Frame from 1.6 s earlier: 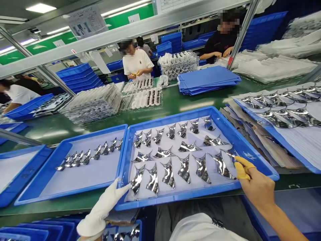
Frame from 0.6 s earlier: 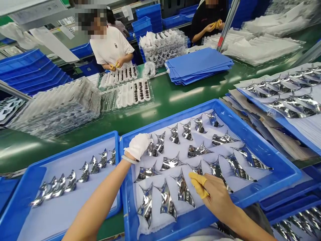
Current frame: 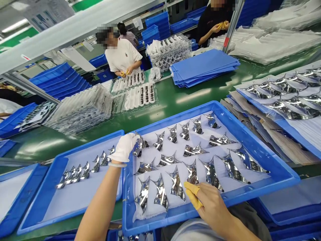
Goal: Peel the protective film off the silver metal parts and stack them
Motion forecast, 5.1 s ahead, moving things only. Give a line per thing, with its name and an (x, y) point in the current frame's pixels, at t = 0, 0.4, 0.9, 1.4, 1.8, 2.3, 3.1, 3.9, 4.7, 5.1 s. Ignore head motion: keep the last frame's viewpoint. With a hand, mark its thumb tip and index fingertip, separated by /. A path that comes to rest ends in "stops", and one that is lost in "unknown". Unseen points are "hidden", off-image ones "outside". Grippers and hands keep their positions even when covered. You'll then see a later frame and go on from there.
curved silver metal part: (137, 147) (142, 146) (140, 147) (136, 145) (180, 185) (193, 217) (168, 191) (177, 194) (182, 196) (179, 192)
left hand: (138, 139)/(135, 138) (145, 145)/(142, 142) (143, 141)/(140, 139) (134, 141)/(132, 142) (171, 169)/(170, 166) (192, 218)/(176, 178) (164, 187)/(162, 170) (164, 174)/(164, 159) unknown
right hand: (191, 188)/(185, 188) (195, 191)/(189, 194) (194, 187)/(187, 192) (193, 191)/(187, 197) (193, 182)/(186, 182) (197, 213)/(198, 216) (185, 209)/(186, 217) (180, 188)/(187, 195) (181, 180)/(183, 191) (182, 179)/(185, 188)

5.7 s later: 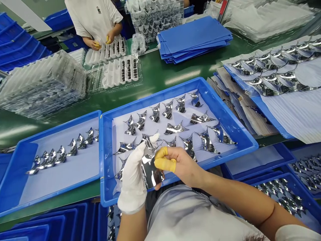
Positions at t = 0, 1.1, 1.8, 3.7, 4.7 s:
curved silver metal part: (151, 167) (155, 160) (149, 162) (152, 163) (153, 163)
left hand: (143, 145)/(155, 138) (149, 166)/(138, 149) (141, 154)/(145, 145) (153, 158)/(144, 140) unknown
right hand: (152, 165)/(159, 169) (158, 164)/(162, 167) (159, 173)/(157, 178) (156, 153)/(162, 161) (156, 155)/(161, 164)

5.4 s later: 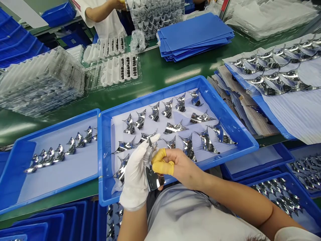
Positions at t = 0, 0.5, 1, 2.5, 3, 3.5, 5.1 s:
curved silver metal part: (152, 167) (154, 160) (154, 167) hidden (117, 127) stops
curved silver metal part: (129, 124) (129, 124) (129, 124) (129, 124) (142, 158) (153, 162) (156, 170)
left hand: (144, 145)/(153, 138) (144, 160)/(137, 146) (144, 147)/(145, 136) (130, 116)/(126, 115) (134, 143)/(136, 140) (148, 162)/(144, 138) (152, 146)/(149, 139)
right hand: (150, 172)/(159, 171) (157, 163)/(162, 167) (157, 163)/(163, 168) (160, 159)/(156, 159) (152, 158)/(147, 161) (158, 162)/(162, 164) (159, 157)/(165, 167)

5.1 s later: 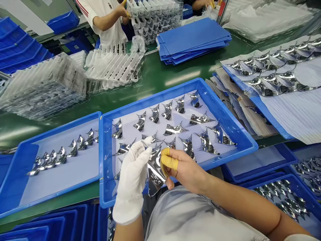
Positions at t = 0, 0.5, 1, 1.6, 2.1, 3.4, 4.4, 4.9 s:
curved silver metal part: (155, 171) (156, 169) (153, 167) (152, 169) (151, 165) (151, 159) (166, 146) (188, 134)
right hand: (158, 158)/(164, 167) (158, 155)/(163, 164) (154, 165)/(162, 168) (156, 170)/(162, 174) (162, 170)/(161, 173) (165, 162)/(159, 167) (230, 124)/(232, 115) (219, 108)/(216, 108)

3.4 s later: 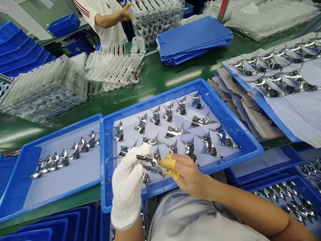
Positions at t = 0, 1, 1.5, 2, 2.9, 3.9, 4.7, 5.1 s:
curved silver metal part: (151, 164) (169, 150) (193, 138) (181, 145) (172, 158) (170, 162) (170, 161) (172, 160)
thin small stick tool: hidden hidden (219, 104) (215, 103) (183, 154) (178, 157) stops
left hand: (140, 162)/(140, 148) (168, 143)/(166, 135) (198, 130)/(191, 120) (176, 136)/(174, 133) (168, 151)/(167, 145) (164, 158)/(162, 150) (166, 157)/(164, 151) (168, 155)/(166, 150)
right hand: (167, 168)/(161, 173) (233, 126)/(235, 116) (221, 110)/(218, 109) (210, 106)/(210, 104) (189, 161)/(178, 155) (184, 167)/(169, 161) (182, 167)/(169, 160) (180, 164)/(166, 156)

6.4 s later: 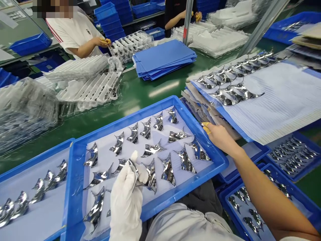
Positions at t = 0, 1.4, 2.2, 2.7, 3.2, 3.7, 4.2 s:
curved silver metal part: (135, 173) (144, 162) (143, 200) (138, 201) (128, 201) (124, 194) (120, 194)
left hand: (130, 166)/(132, 157) (142, 160)/(137, 147) (132, 176)/(134, 169) (126, 175)/(131, 168) (122, 174)/(138, 163) (109, 189)/(112, 172) (113, 188)/(114, 173)
right hand: (206, 128)/(203, 126) (176, 146)/(169, 142) (145, 187)/(153, 192) (139, 186)/(146, 194) (125, 203)/(137, 202) (127, 202)/(140, 205) (130, 204)/(132, 207)

